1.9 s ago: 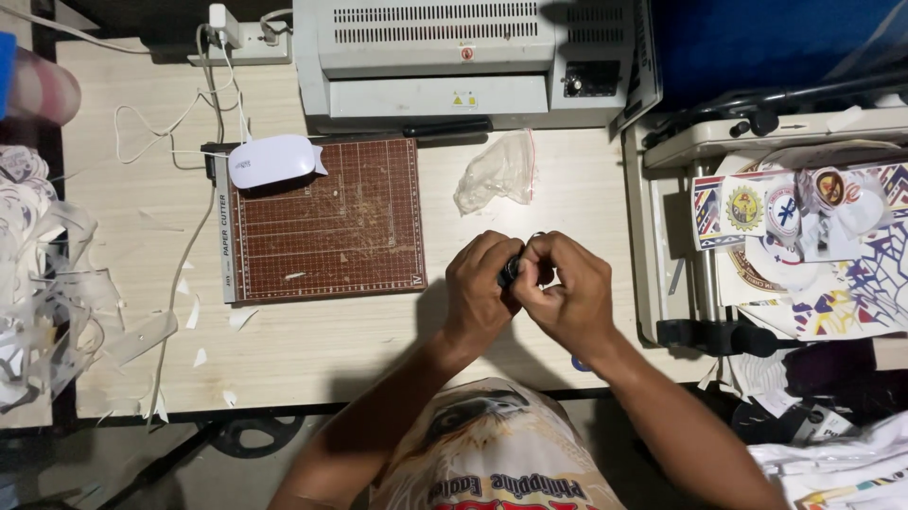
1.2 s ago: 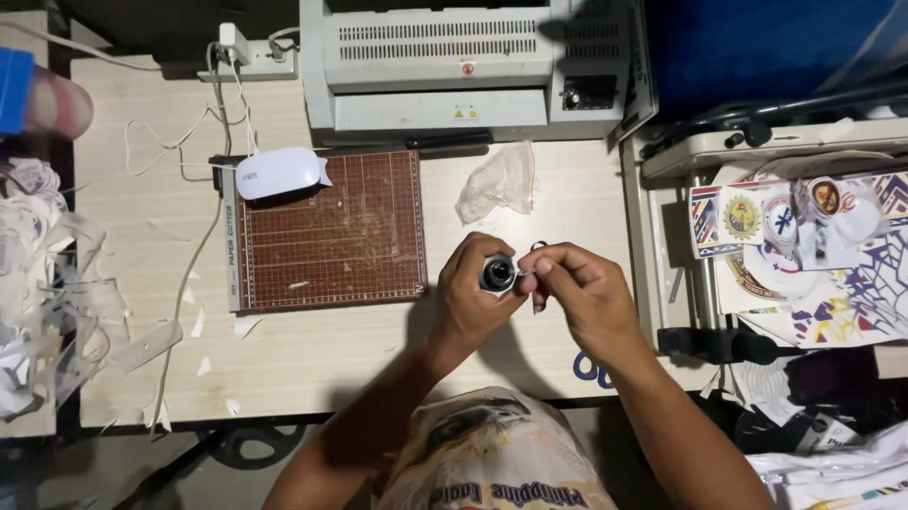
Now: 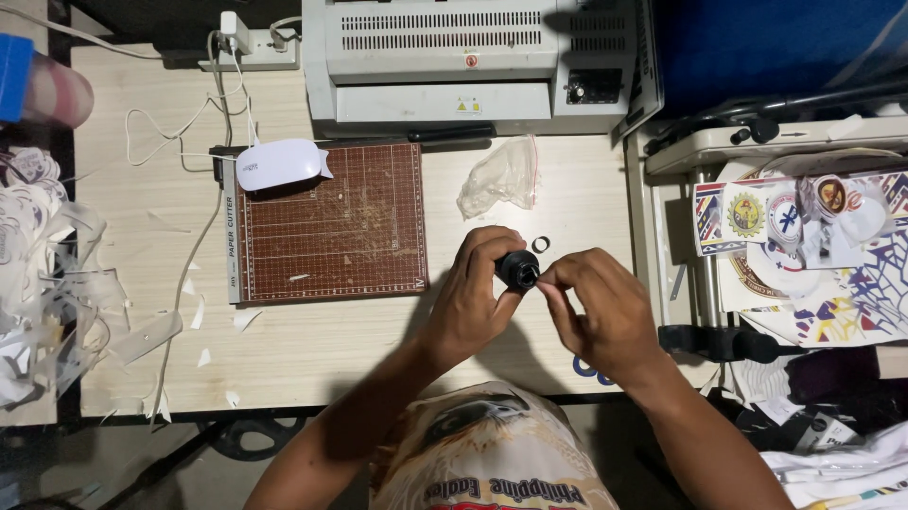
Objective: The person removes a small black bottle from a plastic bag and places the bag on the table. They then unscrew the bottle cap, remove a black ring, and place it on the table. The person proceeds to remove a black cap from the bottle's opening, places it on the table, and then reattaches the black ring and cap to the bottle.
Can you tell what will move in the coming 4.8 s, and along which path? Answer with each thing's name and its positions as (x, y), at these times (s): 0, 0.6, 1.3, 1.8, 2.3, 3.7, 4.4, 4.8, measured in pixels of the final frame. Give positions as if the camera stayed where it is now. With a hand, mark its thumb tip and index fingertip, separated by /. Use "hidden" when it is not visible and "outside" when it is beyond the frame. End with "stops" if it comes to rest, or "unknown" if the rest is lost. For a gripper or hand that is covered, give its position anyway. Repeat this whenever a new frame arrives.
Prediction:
small black bottle: (515, 269) (527, 277) (523, 297) (531, 302) (516, 284) (526, 292) stops
left hand: (524, 288)/(519, 242) (544, 302)/(538, 248) (531, 328)/(540, 272) (545, 337)/(554, 278) (540, 313)/(529, 258) (538, 326)/(541, 270) (546, 311)/(514, 273) (538, 296)/(508, 270)
right hand: (540, 283)/(551, 277) (569, 269)/(563, 270) (564, 317)/(560, 259) (562, 305)/(574, 299) (574, 301)/(577, 296) (560, 316)/(560, 299) (551, 330)/(567, 304) (539, 321)/(546, 296)

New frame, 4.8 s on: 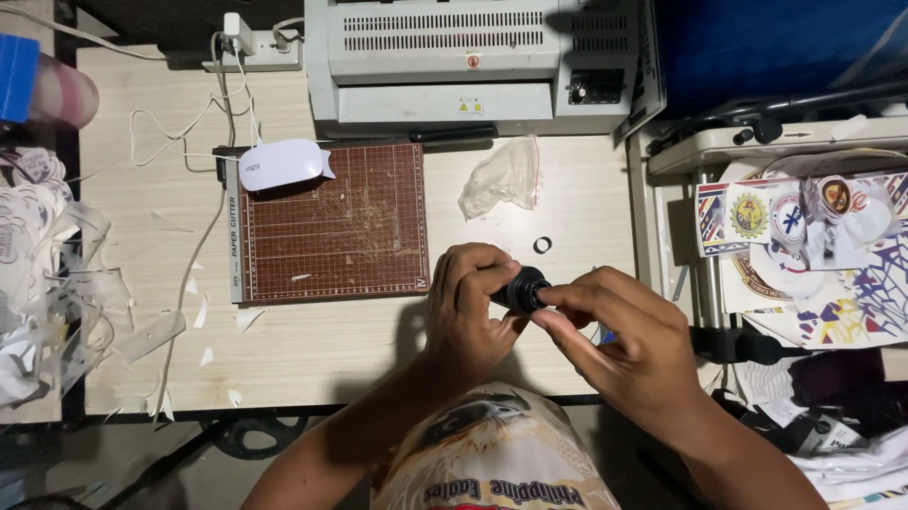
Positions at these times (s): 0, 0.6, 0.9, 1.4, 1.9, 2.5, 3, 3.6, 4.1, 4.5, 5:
small black bottle: (522, 290) (522, 288) (516, 293) (512, 290) (475, 268) (450, 261) (454, 271) (489, 273) (498, 276) (501, 273) (512, 266)
black nozzle cap: hidden hidden hidden hidden hidden (486, 269) (484, 271) (517, 268) (514, 274) (523, 270) (532, 264)
left hand: (538, 295)/(507, 269) (538, 289)/(508, 268) (550, 302)/(504, 267) (544, 304)/(506, 267) (501, 293)/(467, 245) (471, 280)/(455, 237) (472, 288)/(457, 247) (508, 300)/(501, 249) (519, 298)/(510, 248) (529, 292)/(511, 246) (539, 289)/(522, 241)
right hand: (539, 320)/(546, 295) (534, 312)/(542, 302) (543, 336)/(557, 330) (582, 298)/(582, 288) (567, 274)/(564, 268) (565, 273)/(560, 259) (484, 284)/(485, 265) (524, 294)/(517, 254) (520, 301)/(507, 258) (528, 308)/(511, 248) (529, 294)/(531, 248)

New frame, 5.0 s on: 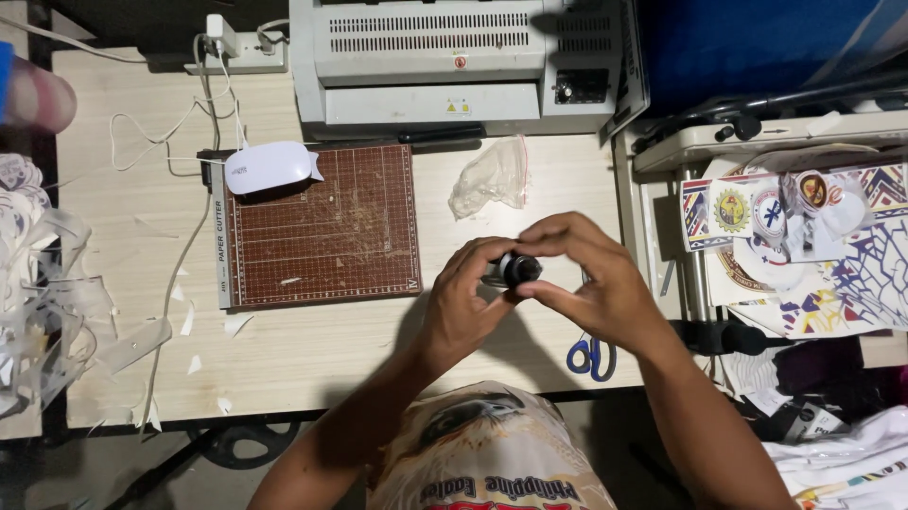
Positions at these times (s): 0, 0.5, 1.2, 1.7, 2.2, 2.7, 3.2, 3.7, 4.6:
small black bottle: (502, 269) (511, 270) (508, 268) (509, 285) (506, 286) (494, 286) (489, 273) (509, 269) (515, 264)
black nozzle cap: (524, 269) (531, 268) (529, 266) (526, 282) (521, 287) (506, 287) (494, 270) (513, 266) (520, 264)
small black ring: (532, 246) (532, 246) (532, 246) (532, 246) (532, 246) (532, 246) (532, 246) (548, 228) (557, 222)
left hand: (529, 292)/(512, 244) (541, 294)/(523, 244) (536, 294)/(523, 251) (531, 311)/(526, 269) (518, 308)/(512, 270) (499, 303)/(498, 268) (508, 287)/(496, 249) (516, 281)/(515, 249) (449, 215)/(467, 182)
right hand: (520, 297)/(521, 252) (513, 308)/(532, 236) (525, 303)/(511, 238) (520, 302)/(513, 265) (503, 305)/(505, 269) (493, 301)/(493, 271) (538, 249)/(536, 224) (540, 227)/(541, 222) (547, 232)/(555, 210)

